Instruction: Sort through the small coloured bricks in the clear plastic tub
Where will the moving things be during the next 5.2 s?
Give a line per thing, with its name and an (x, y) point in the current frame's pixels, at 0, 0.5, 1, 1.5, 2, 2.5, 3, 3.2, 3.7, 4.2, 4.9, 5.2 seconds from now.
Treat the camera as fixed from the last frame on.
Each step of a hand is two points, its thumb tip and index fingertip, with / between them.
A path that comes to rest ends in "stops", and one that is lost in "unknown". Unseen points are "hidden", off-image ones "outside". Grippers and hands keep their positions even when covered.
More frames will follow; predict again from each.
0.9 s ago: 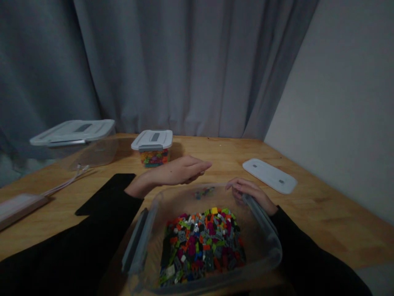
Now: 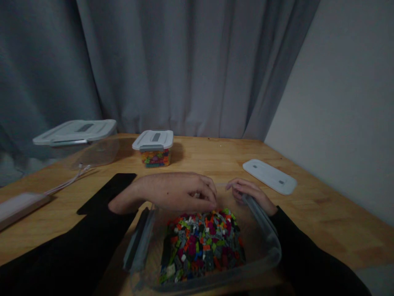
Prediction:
left hand: (215, 208)/(221, 222) (204, 177)/(195, 185) unknown

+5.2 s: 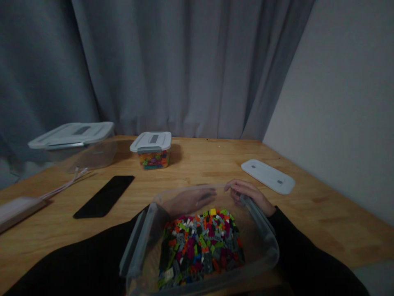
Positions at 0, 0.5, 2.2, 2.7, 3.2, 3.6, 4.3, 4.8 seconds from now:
left hand: (213, 200)/(219, 197) (212, 196)/(214, 197) (208, 197)/(204, 201) unknown

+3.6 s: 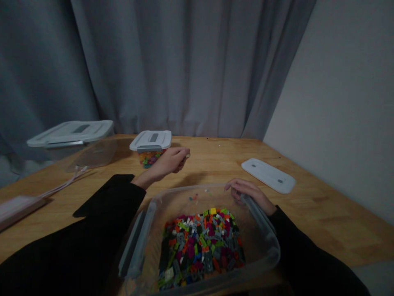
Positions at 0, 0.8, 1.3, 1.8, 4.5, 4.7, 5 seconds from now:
left hand: (189, 151)/(185, 161) (215, 205)/(208, 210) (208, 208)/(216, 214) (222, 208)/(210, 215) unknown

